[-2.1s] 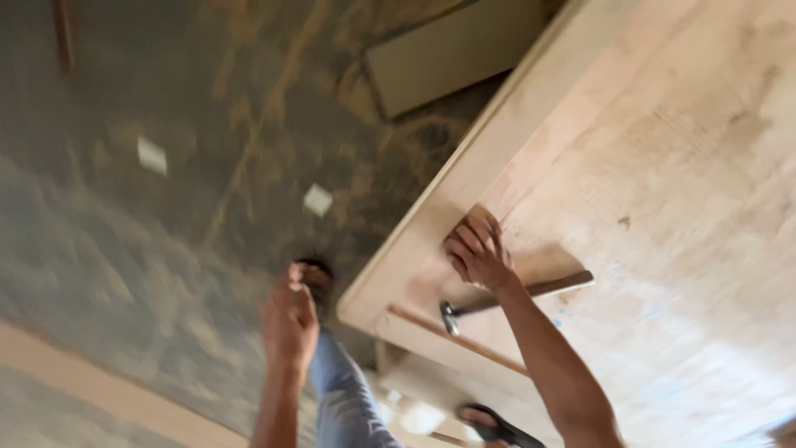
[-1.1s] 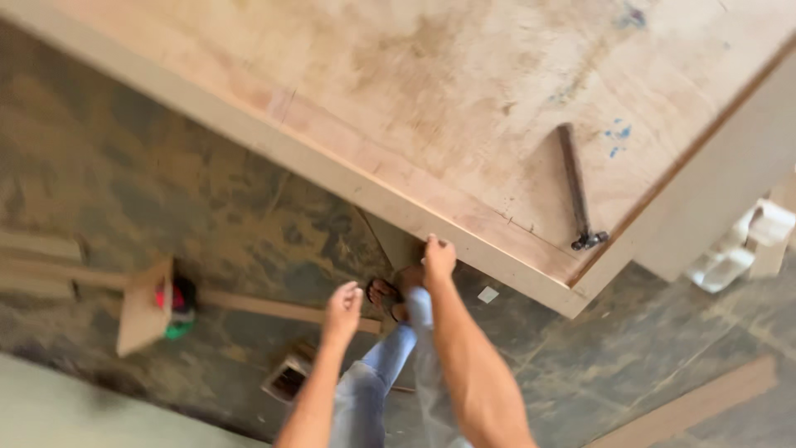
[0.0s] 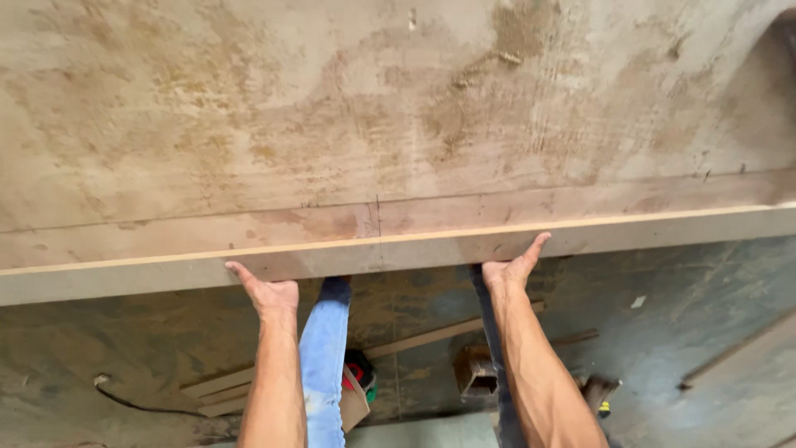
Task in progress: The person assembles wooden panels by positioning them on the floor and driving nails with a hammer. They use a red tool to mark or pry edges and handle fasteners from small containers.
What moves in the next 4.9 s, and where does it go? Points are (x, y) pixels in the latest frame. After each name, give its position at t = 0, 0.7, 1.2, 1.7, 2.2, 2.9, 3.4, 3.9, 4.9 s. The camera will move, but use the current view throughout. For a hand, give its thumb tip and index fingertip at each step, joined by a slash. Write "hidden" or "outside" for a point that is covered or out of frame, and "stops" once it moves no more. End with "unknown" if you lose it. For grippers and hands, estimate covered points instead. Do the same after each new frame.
ball-peen hammer with wooden handle: (784, 31) hidden hidden hidden hidden outside outside outside outside
large plywood panel with raised border: (386, 124) (438, 143) (420, 166) (405, 165) (460, 115) (781, 207) stops
left hand: (226, 265)/(248, 240) (241, 268)/(250, 234) (242, 267)/(244, 238) (242, 262)/(245, 232) (382, 263)/(336, 256) (720, 285)/(698, 264) outside outside outside
right hand: (549, 236)/(521, 221) (548, 236)/(512, 216) (541, 236)/(516, 214) (536, 234)/(507, 220) (608, 231)/(602, 223) outside outside outside outside

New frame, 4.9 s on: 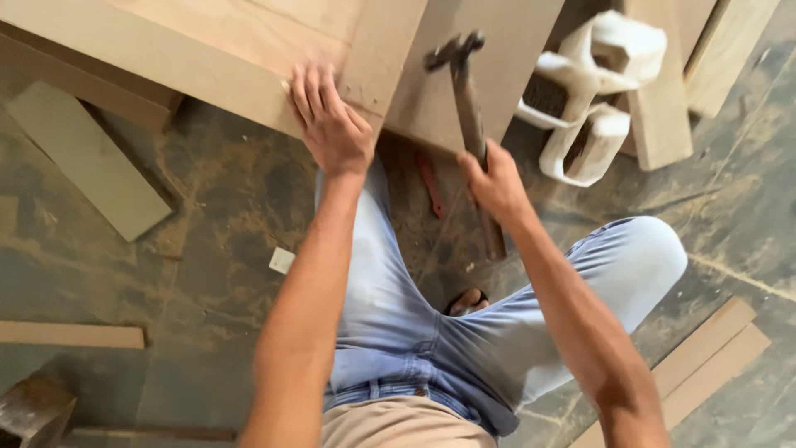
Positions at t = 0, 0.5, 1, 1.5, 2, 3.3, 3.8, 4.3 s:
ball-peen hammer with wooden handle: (474, 143) (431, 147) (434, 152) (480, 168) (484, 154) (479, 182) (485, 224) (503, 203)
left hand: (345, 101)/(328, 63) (334, 107)/(315, 61) (334, 107)/(317, 61) (339, 108)/(315, 63) (319, 72)/(304, 29) unknown
right hand: (459, 153)/(464, 155) (438, 177)/(454, 164) (440, 185)/(452, 166) (454, 195)/(468, 177) (467, 196)/(475, 191) (465, 208)/(466, 206) (472, 254)/(464, 253) (488, 232)/(506, 219)

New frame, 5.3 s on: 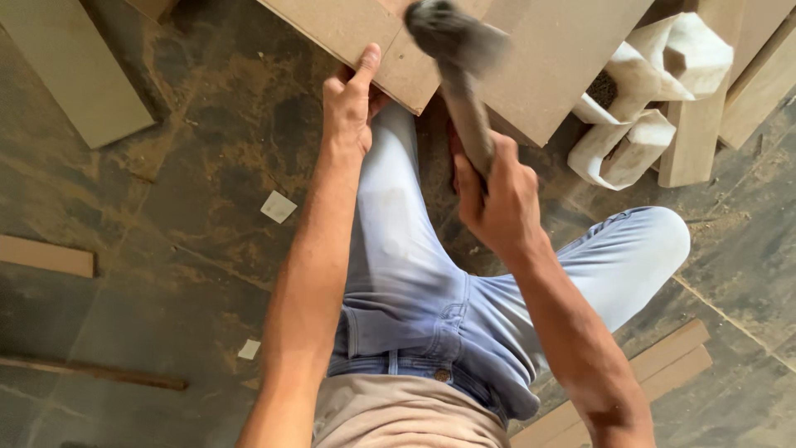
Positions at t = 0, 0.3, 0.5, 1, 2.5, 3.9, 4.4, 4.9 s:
ball-peen hammer with wooden handle: (466, 112) (447, 114) (475, 117) (540, 135) (506, 137) (446, 223) (442, 228) (458, 213)
large plywood panel with raised border: (354, 25) (370, 35) (378, 37) (374, 48) (387, 74) hidden hidden hidden
left hand: (374, 48)/(376, 48) (374, 49)/(377, 52) (374, 51)/(372, 58) (416, 41)/(328, 51) (426, 139)/(392, 111) unknown
right hand: (465, 158)/(478, 141) (451, 143)/(467, 135) (471, 151)/(484, 144) (524, 152)/(526, 150) (502, 139)/(485, 142) (462, 189)/(449, 192) (465, 188)/(451, 189) (479, 167)/(463, 168)

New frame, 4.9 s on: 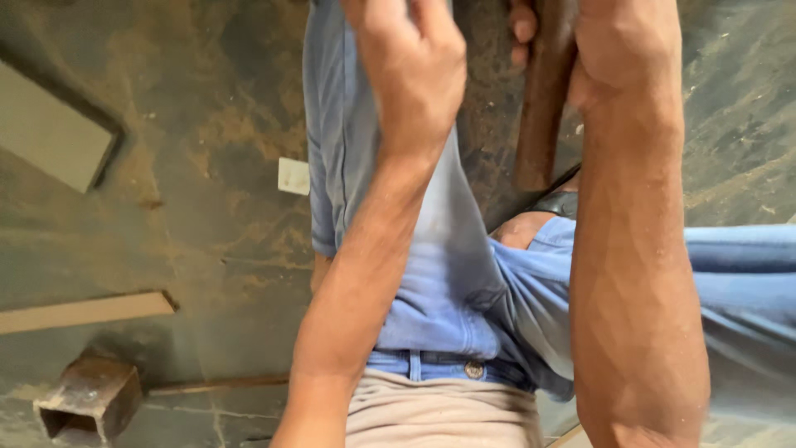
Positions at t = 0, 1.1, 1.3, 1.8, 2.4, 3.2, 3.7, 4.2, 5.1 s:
ball-peen hammer with wooden handle: (549, 68) outside outside outside outside outside outside outside outside

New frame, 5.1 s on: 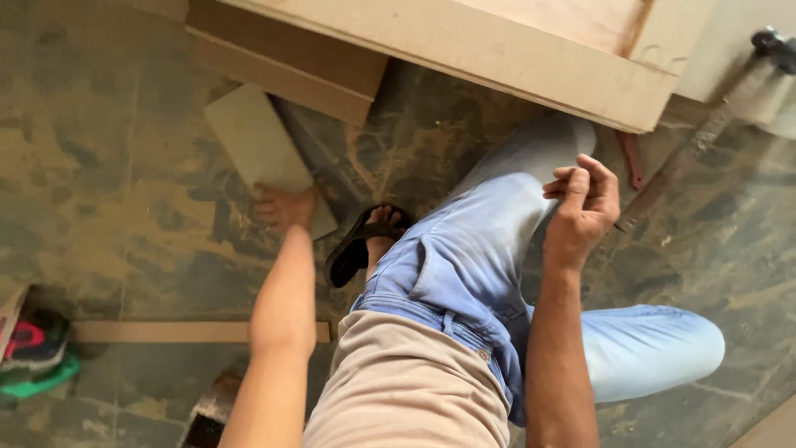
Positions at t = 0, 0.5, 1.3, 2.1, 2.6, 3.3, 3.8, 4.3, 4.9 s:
ball-peen hammer with wooden handle: (703, 134) (703, 134) (715, 128) (691, 293) stops
large plywood panel with raised border: (510, 37) (510, 37) (510, 37) (510, 37) (510, 37) outside outside outside outside
flat red tool: (632, 159) (632, 159) (632, 159) (632, 159) (617, 141) (762, 64) (746, 75) (701, 59) (689, 62)
brown rectangular board offcut: (284, 85) (274, 77) (284, 56) (296, 120) (304, 146) stops
left hand: (321, 181)/(252, 188) (348, 83)/(303, 76) (305, 59)/(318, 54) (329, 159)/(325, 157) (535, 91)/(515, 107) (583, 56)/(549, 67) (591, 46)/(541, 71) (595, 43)/(544, 72) (599, 40)/(545, 69)
right hand: (581, 170)/(579, 158) (613, 197)/(610, 188) (660, 183)/(660, 192) (702, 241)/(717, 238) (602, 164)/(611, 139) (765, 78)/outside (765, 87)/(781, 59) (708, 68)/(735, 44) (700, 71)/(722, 51)

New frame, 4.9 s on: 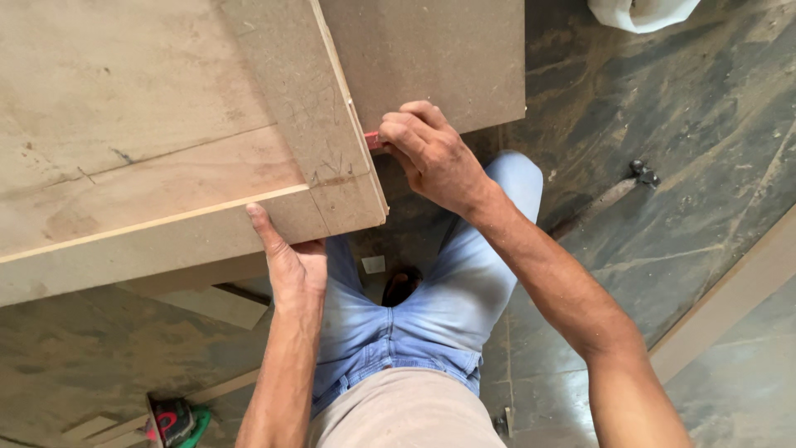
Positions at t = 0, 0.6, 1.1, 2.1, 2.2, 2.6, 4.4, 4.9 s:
ball-peen hammer with wooden handle: (601, 204) (601, 204) (592, 208) (467, 303) (412, 239) (425, 252) (405, 233) (396, 225)
large plywood panel with raised border: (162, 124) (123, 127) stops
flat red tool: (372, 139) (388, 148) stops
left hand: (250, 216)/(268, 190) (291, 231)/(319, 228) (283, 145)/(283, 119) (350, 58)/(340, 7) (351, 63)/(342, 10) (352, 64)/(344, 9) unknown
right hand: (385, 148)/(380, 137) (435, 155)/(448, 133) (573, 201)/(609, 215) (442, 317)/(463, 309) (426, 271)/(436, 261) (429, 292)/(442, 280) (415, 273)/(429, 266) (412, 264)/(425, 257)

